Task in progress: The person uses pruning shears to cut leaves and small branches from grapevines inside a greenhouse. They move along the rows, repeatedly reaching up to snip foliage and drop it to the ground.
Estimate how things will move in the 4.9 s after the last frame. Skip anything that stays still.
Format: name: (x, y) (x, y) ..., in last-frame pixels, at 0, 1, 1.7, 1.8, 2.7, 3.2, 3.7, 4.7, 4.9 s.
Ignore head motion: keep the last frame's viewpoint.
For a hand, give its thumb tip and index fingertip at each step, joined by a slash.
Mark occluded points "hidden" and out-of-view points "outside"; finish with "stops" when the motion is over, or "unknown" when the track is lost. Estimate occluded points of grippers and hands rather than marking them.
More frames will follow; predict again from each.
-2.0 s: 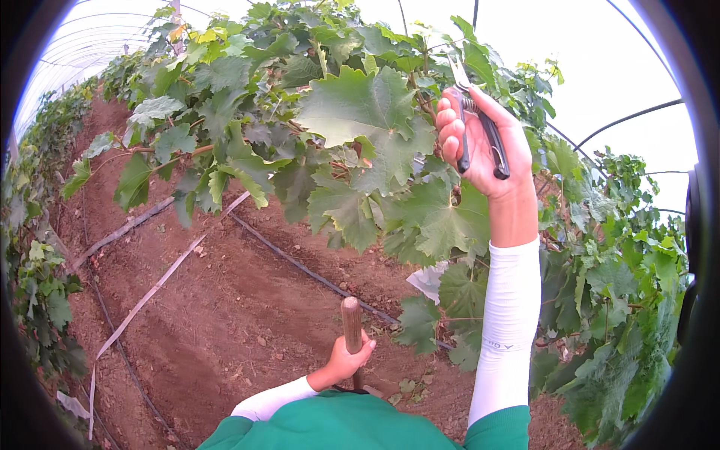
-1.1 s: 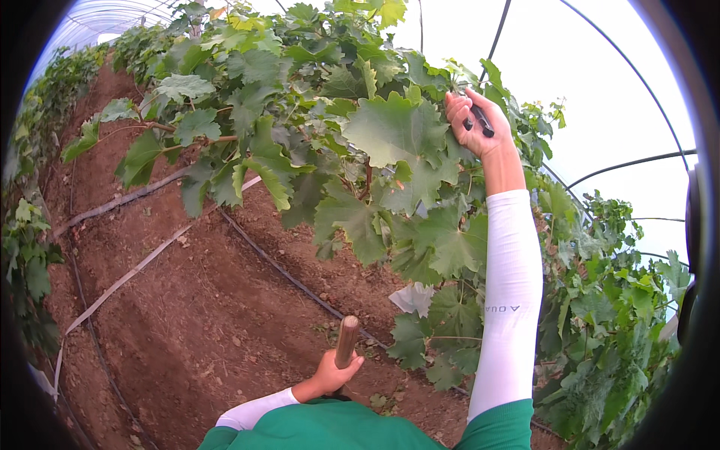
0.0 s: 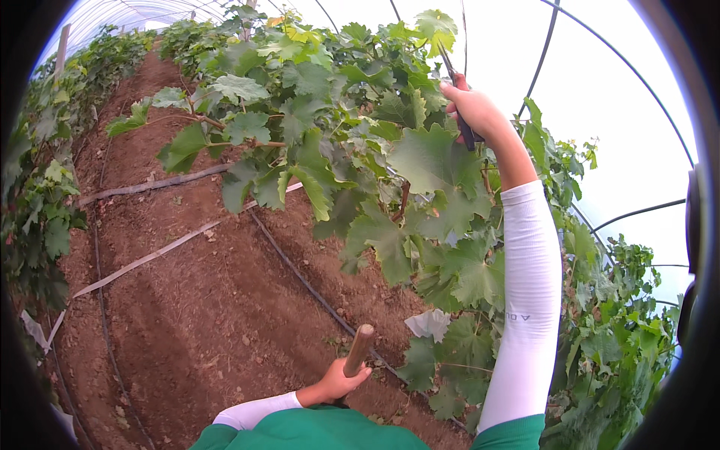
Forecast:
pruning shears: (457, 88) (433, 69) (433, 68) (431, 67) (449, 50) (334, 78) (305, 69) (272, 50) (212, 131)
wooden-handled hoe: (356, 358) (345, 344) (349, 352) (349, 354) (367, 360) (350, 348) (332, 344) (325, 342) (325, 346)
left hand: (370, 372)/(359, 378) (358, 356)/(349, 363) (362, 364)/(352, 369) (362, 366)/(353, 371) (380, 373)/(370, 378) (362, 361)/(352, 368) (339, 356)/(335, 360) stops
right hand: (441, 85)/(451, 109) (419, 73)/(436, 95) (422, 73)/(440, 93) (423, 74)/(437, 91) (425, 52)/(439, 83) (327, 90)/(350, 98) (301, 73)/(322, 73) (253, 62)/(271, 85) (196, 147)/(218, 163)

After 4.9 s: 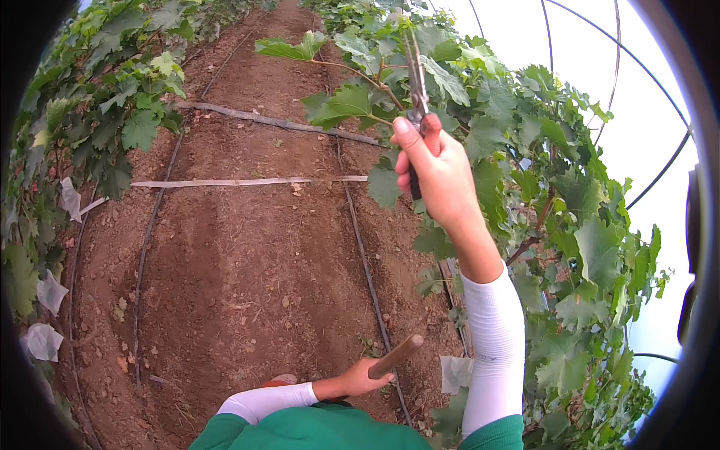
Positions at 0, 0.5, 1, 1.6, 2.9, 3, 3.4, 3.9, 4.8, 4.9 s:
pruning shears: (421, 116) (478, 304) (490, 419) outside hidden hidden hidden hidden hidden hidden
wooden-handled hoe: (388, 362) (381, 368) (404, 391) outside hidden hidden hidden hidden hidden hidden
left hand: (394, 378)/(385, 379) (392, 382)/(384, 382) (418, 399)/(409, 399) outside unknown
right hand: (401, 124)/(405, 151) (456, 312)/(452, 306) (477, 416)/(482, 407) outside unknown

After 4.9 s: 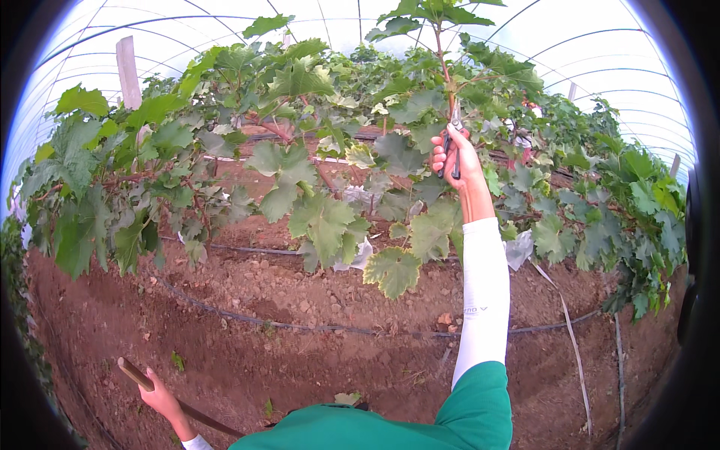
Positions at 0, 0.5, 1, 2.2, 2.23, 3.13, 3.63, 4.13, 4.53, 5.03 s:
pruning shears: (454, 130) (455, 122) (448, 127) (445, 30) (445, 29) (446, 21) (501, 30) (619, 150) (648, 307) (582, 438)
wooden-handled hoe: (183, 407) (187, 403) (189, 400) (182, 402) (183, 401) (195, 396) (197, 392) (191, 395) (193, 388) (184, 406)
yellow-green leafy sprig: hidden hidden hidden outside outside outside (545, 23) (665, 184) hidden outside
left hand: (147, 369)/(154, 378) (150, 365)/(157, 375) (153, 360)/(159, 370) (155, 367)/(160, 374) (155, 367)/(160, 375) (168, 361)/(172, 368) (171, 355)/(168, 353) (161, 352)/(164, 358) (165, 344)/(170, 353) (150, 361)/(155, 372)
right hand: (452, 125)/(439, 139) (456, 110)/(439, 129) (440, 126)/(434, 144) (447, 17)/(421, 24) (446, 15)/(420, 22) (447, 5)/(426, 18) (501, 22)/(482, 23) (627, 149)/(601, 99) (640, 340)/(673, 226) unknown

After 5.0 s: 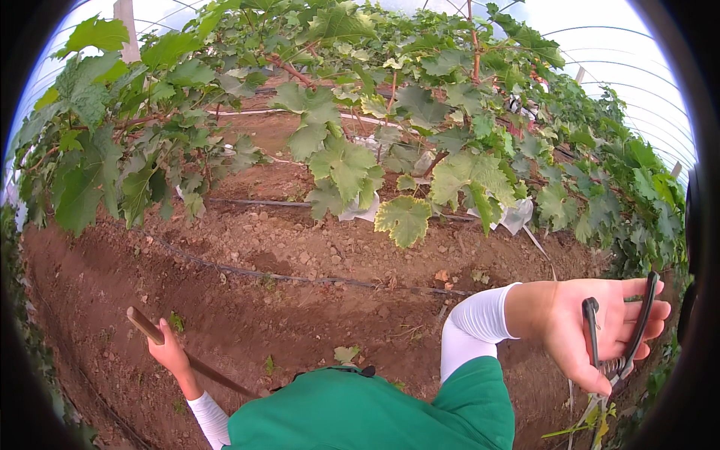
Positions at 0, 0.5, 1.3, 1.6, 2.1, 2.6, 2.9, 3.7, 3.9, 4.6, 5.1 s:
pruning shears: (610, 369) (524, 293) (312, 287) (270, 302) (202, 253) (167, 157) (170, 140) (181, 150) (191, 145) (204, 109) (189, 110)
wooden-handled hoe: (197, 366) (194, 382) (190, 409) (182, 430) outside (151, 428) (147, 418) (141, 408) (140, 405) (130, 397) (124, 372)
yellow-green leafy sprig: (595, 421) (554, 336) hidden hidden hidden hidden hidden hidden hidden hidden hidden
left hand: (160, 319)/(166, 331) (151, 342)/(157, 353) (152, 377)/(155, 387) (140, 408)/(147, 417) outside (108, 417)/(118, 425) (102, 403)/(110, 411) (99, 391)/(107, 399) (99, 389)/(106, 398) (88, 377)/(97, 387) (77, 351)/(85, 360)
right hand: (604, 398)/(653, 346) (537, 301)/(539, 251) (319, 275)/(302, 285) (276, 295)/(266, 311) (208, 245)/(196, 265) (175, 149)/(158, 162) (179, 130)/(162, 145) (183, 144)/(172, 156) (195, 142)/(182, 149) (188, 116)/(195, 117) (168, 116)/(185, 121)

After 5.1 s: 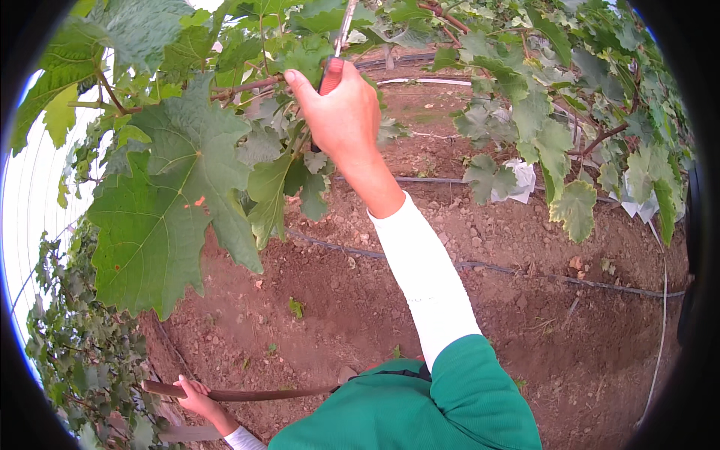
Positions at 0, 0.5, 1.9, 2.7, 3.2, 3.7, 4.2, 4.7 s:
pruning shears: (334, 67) (445, 123) (371, 219) (348, 242) (348, 290) (361, 284) (398, 185) (419, 161)
wooden-handled hoe: (240, 396) (237, 382) (250, 369) (231, 382) (215, 383) (210, 358) (225, 343) (237, 310)
small green grape leaf: (306, 56) (389, 91) hidden hidden hidden hidden hidden hidden
left hand: (178, 378)/(188, 387) (178, 357)/(187, 367) (198, 341)/(204, 351) (191, 359)/(198, 368) (188, 377)/(197, 385) (173, 363)/(182, 366) (167, 351)/(175, 350) (181, 309)/(187, 309)
right hand: (301, 78)/(329, 85) (394, 108)/(387, 117) (360, 222)/(349, 230) (341, 238)/(336, 249) (342, 288)/(343, 301) (356, 281)/(355, 293) (390, 181)/(395, 190) (409, 159)/(419, 164)

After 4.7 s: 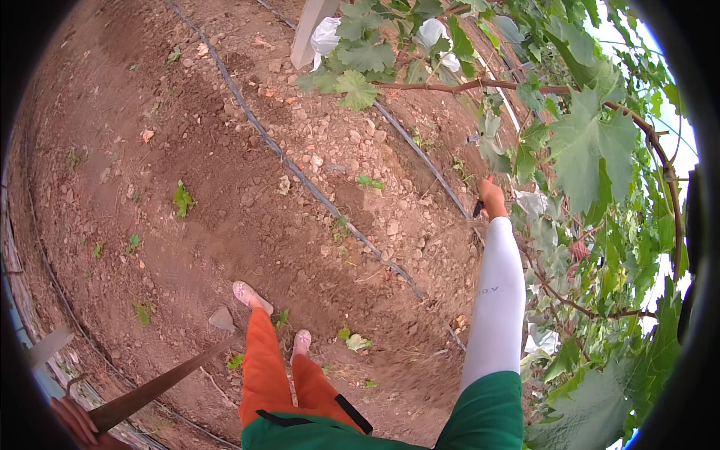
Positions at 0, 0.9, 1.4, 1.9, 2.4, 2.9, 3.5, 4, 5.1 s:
pruning shears: (484, 196) (471, 173) (472, 170) (471, 175) (426, 180) (431, 172) (439, 167) (435, 169) (322, 271)
wooden-handled hoe: (154, 388) hidden hidden hidden (169, 376) (171, 373) (181, 370) (183, 368) (103, 398)
right hand: (479, 183)/(477, 195) (469, 181)/(484, 171) (468, 183)/(483, 172) (466, 181)/(483, 174) (420, 189)/(435, 177) (427, 181)/(442, 167) (432, 174)/(448, 166) (428, 173)/(444, 166) (317, 278)/(327, 276)

